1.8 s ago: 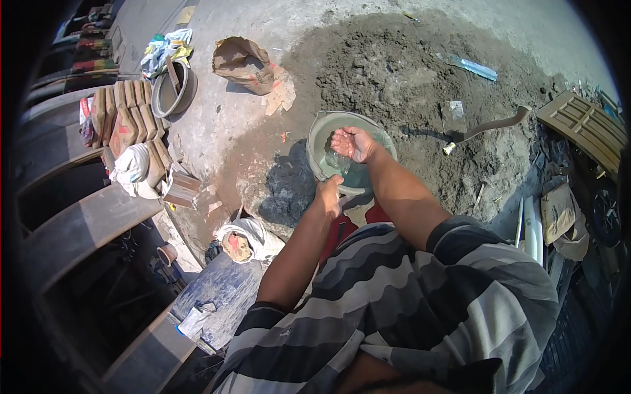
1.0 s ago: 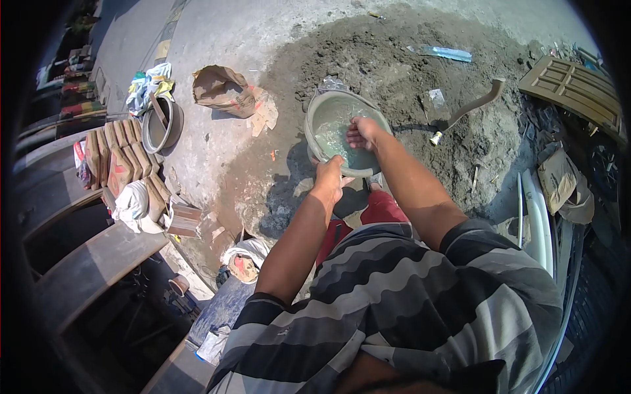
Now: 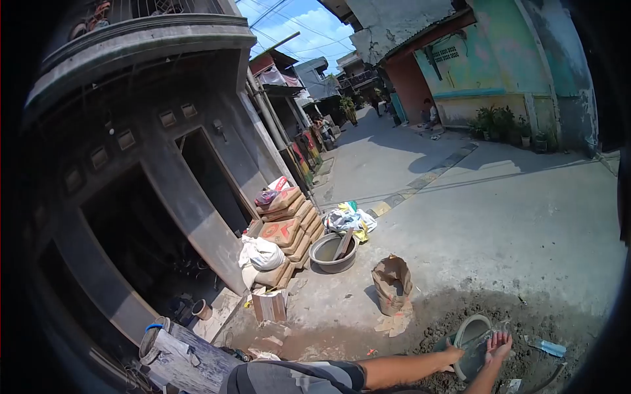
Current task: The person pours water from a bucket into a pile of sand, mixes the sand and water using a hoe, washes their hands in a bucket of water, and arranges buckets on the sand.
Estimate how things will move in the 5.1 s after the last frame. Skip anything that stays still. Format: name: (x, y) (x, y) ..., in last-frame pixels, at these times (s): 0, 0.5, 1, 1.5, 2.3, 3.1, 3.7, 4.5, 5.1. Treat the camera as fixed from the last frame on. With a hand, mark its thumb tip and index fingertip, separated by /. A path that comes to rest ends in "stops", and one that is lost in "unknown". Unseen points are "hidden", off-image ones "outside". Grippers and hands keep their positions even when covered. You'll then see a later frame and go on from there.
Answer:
green plastic bucket: (469, 347) (473, 343) (477, 326) (474, 314) (458, 303) (474, 311) (401, 326) (207, 366) (136, 326)
left hand: (465, 351)/(445, 343) (470, 348)/(453, 334) (471, 337)/(460, 312) (462, 319)/(447, 301) (450, 308)/(438, 287) (461, 321)/(461, 293) (386, 340)/(375, 323) (217, 393)/(219, 389) unknown
right hand: (509, 335)/(502, 333) (478, 328)/(471, 331) outside outside unknown

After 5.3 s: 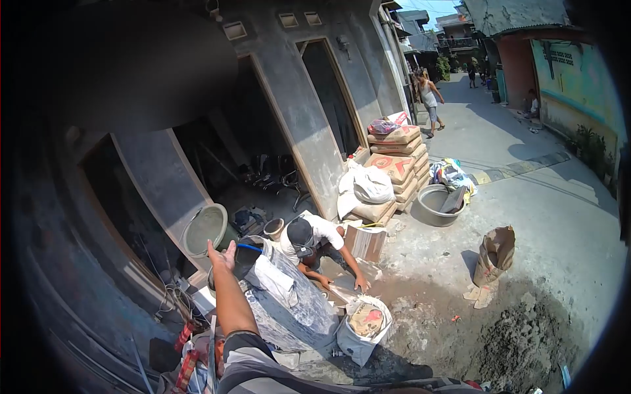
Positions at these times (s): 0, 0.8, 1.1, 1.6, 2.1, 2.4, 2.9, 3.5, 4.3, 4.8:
wooden-handled hoe: hidden hidden hidden hidden hidden hidden hidden hidden (577, 258) (556, 259)
left hand: (207, 239)/(218, 250) (405, 362)/(402, 364) (463, 335)/(457, 337) (553, 332)/(547, 332) (580, 313)/(578, 312) unknown

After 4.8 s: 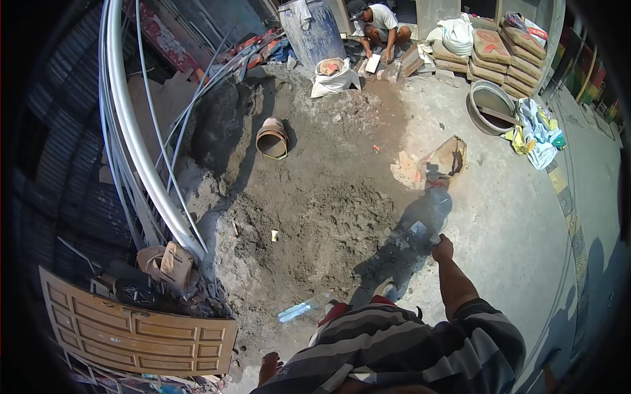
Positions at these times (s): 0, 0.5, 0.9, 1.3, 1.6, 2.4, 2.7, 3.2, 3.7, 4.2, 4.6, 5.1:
wooden-handled hoe: (430, 237) (433, 226) (419, 239) (411, 245) (414, 238) (401, 222) (393, 200) (379, 180) (382, 183) (382, 183) (385, 186) (384, 188)
orange bucket with yellow handle: (272, 141) (272, 141) (272, 141) (272, 141) (272, 141) (272, 141) (272, 141) (274, 139) (280, 144) (311, 173) (305, 167) (277, 143)
left hand: (273, 348)/(275, 348) (275, 330)/(274, 326) (247, 329)/(249, 326) (230, 305)/(231, 302) (250, 301)/(251, 298) (235, 184)/(237, 184) (260, 139)/(259, 137) (265, 136)/(269, 124) (274, 128)/(278, 123) (299, 158)/(305, 156) (291, 153)/(297, 154) (261, 146)/(263, 146)
right hand: (432, 245)/(438, 239) (433, 231)/(440, 225) (412, 252)/(423, 255) (401, 268)/(403, 269) (409, 258)/(410, 255) (380, 235)/(387, 230) (376, 214)/(382, 209) (365, 184)/(371, 183) (361, 191)/(367, 190) (358, 188)/(364, 187) (358, 193)/(364, 190) (357, 196)/(363, 192)

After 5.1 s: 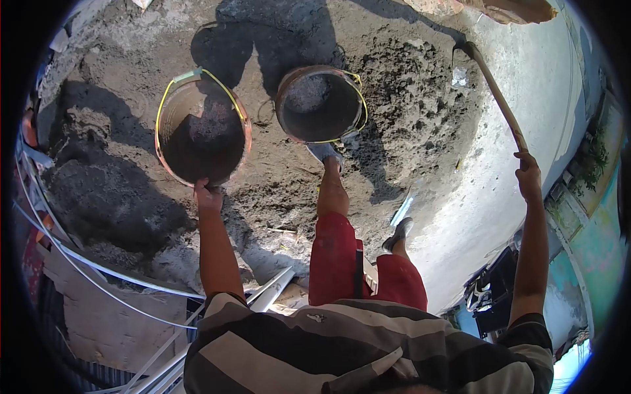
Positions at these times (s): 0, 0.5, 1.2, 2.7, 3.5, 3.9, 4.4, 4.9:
wooden-handled hoe: (494, 89) (487, 88) (491, 92) (486, 91) (486, 94) (496, 90) (506, 87) (515, 92)
orange bucket with yellow handle: (203, 131) (235, 97) (227, 91) stops
orange bucket with yellow handle: (319, 104) (319, 104) (337, 119) (393, 13) (393, 13) (393, 13) (402, 1) (367, 5)
orange bucket with yellow handle: hidden hidden (286, 86) (321, 111) (250, 165) (249, 181) stops
left hand: (204, 178)/(202, 169) (276, 119)/(269, 124) (297, 140)/(294, 134) (290, 110)/(282, 103) (235, 192)/(233, 193) (271, 119)/(265, 114) outside (342, 17)/(343, 8)
right hand: (521, 175)/(517, 156) (518, 172)/(514, 153) (510, 177)/(507, 158) (506, 178)/(501, 160) (502, 175)/(498, 157) (517, 173)/(513, 156) (531, 169)/(526, 153) (533, 170)/(528, 153)

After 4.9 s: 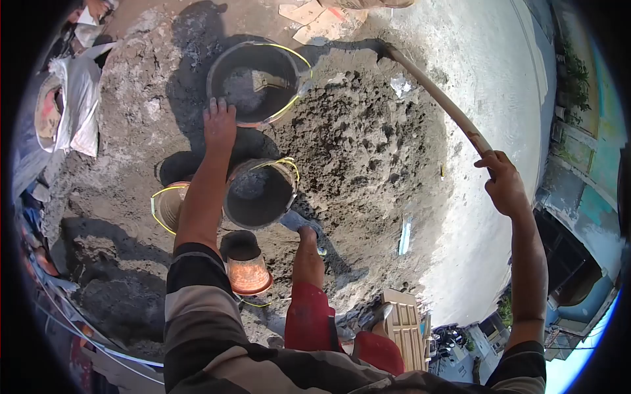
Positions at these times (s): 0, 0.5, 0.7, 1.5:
wooden-handled hoe: (438, 96) (449, 95) (458, 92) (487, 143)
left hand: (232, 116)/(229, 106) (299, 176)/(292, 173) (356, 196)/(352, 195) (490, 178)/(489, 177)
right hand: (494, 183)/(481, 164) (503, 178)/(491, 161) (509, 173)/(498, 155) (501, 207)/(493, 181)

